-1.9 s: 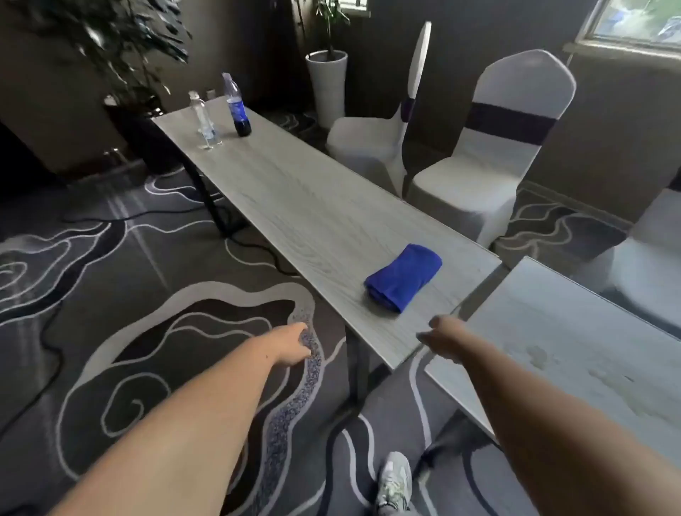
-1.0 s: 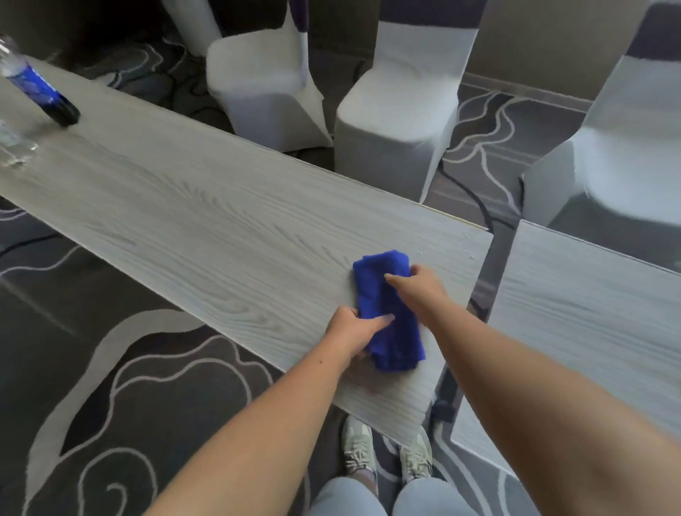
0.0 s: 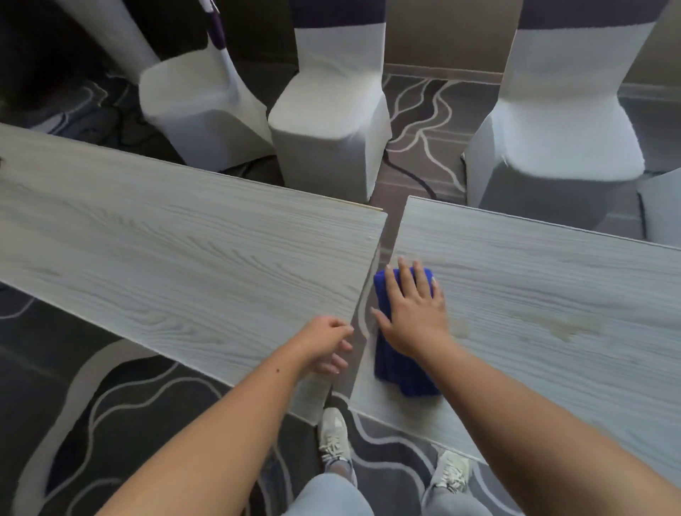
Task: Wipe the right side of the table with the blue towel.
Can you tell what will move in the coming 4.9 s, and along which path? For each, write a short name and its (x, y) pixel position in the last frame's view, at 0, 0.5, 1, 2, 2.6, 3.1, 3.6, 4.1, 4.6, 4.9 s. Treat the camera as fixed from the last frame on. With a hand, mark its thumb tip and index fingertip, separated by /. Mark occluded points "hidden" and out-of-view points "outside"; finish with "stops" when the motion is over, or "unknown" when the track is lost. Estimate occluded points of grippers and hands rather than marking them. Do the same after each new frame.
folded blue towel: (408, 331) (515, 276) (456, 382) (507, 428) outside (674, 499) outside outside outside outside
left hand: (350, 330)/(352, 335) (346, 344)/(351, 340) (356, 347)/(362, 341) (478, 350)/(473, 319) (528, 357)/(491, 322) (575, 372)/(545, 336) (571, 369)/(540, 336) outside/(669, 379) outside/(668, 375) outside/(669, 375)
right hand: (373, 304)/(387, 265) (490, 276)/(499, 231) (436, 414)/(424, 351) (477, 448)/(490, 394) outside outside/(643, 464) outside outside outside outside

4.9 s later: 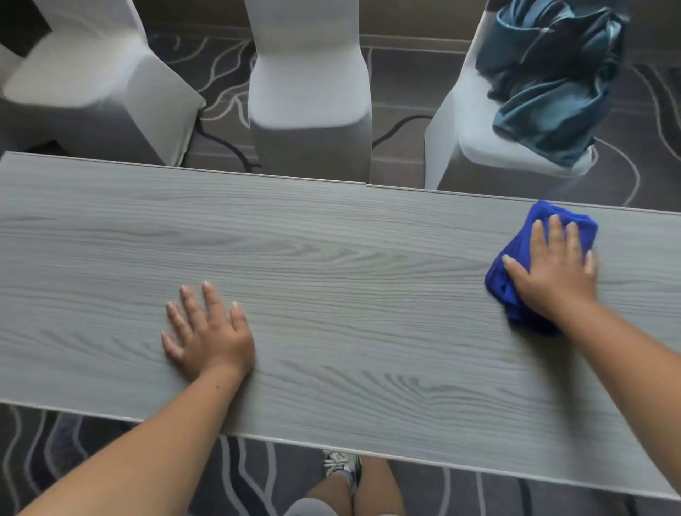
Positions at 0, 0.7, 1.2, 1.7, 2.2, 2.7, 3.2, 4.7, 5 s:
folded blue towel: (542, 266) (593, 298) (605, 369) outside outside outside outside (536, 322) (346, 302)
left hand: (234, 308)/(205, 287) (376, 317)/(339, 298) (459, 340)/(418, 316) (487, 344)/(441, 325) (611, 344)/(564, 320) (614, 347)/(569, 324) outside (418, 430)/(373, 400) (266, 410)/(236, 393)
right hand: (503, 256)/(537, 225) (573, 296)/(574, 252) (584, 395)/(571, 331) outside/(678, 324) outside outside outside (495, 334)/(502, 280) (306, 330)/(310, 272)

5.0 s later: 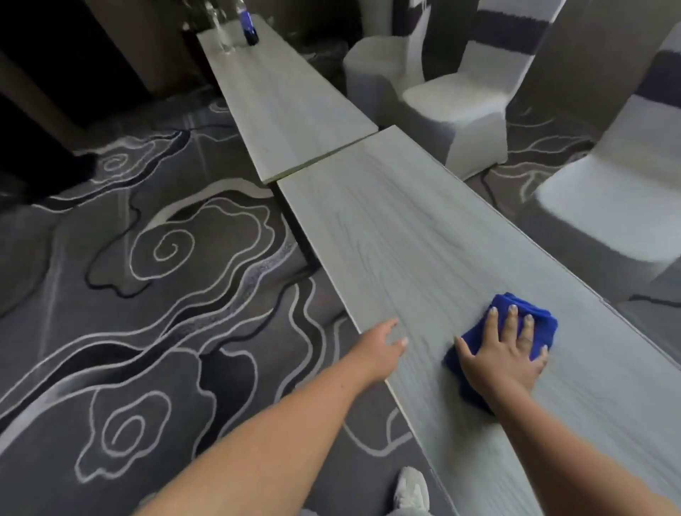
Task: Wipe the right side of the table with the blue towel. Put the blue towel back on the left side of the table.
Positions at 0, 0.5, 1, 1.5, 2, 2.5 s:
folded blue towel: (501, 351) (355, 242) (320, 210) (308, 190) (275, 118) (280, 128)
left hand: (406, 340)/(394, 320) (323, 230)/(321, 229) (301, 199)/(304, 200) (305, 183)/(306, 186) (268, 129)/(273, 132) (267, 122)/(271, 121)
right hand: (458, 336)/(495, 310) (329, 236)/(352, 217) (335, 183)/(357, 180) (300, 161)/(309, 169) (285, 88)/(287, 87) (309, 106)/(311, 113)

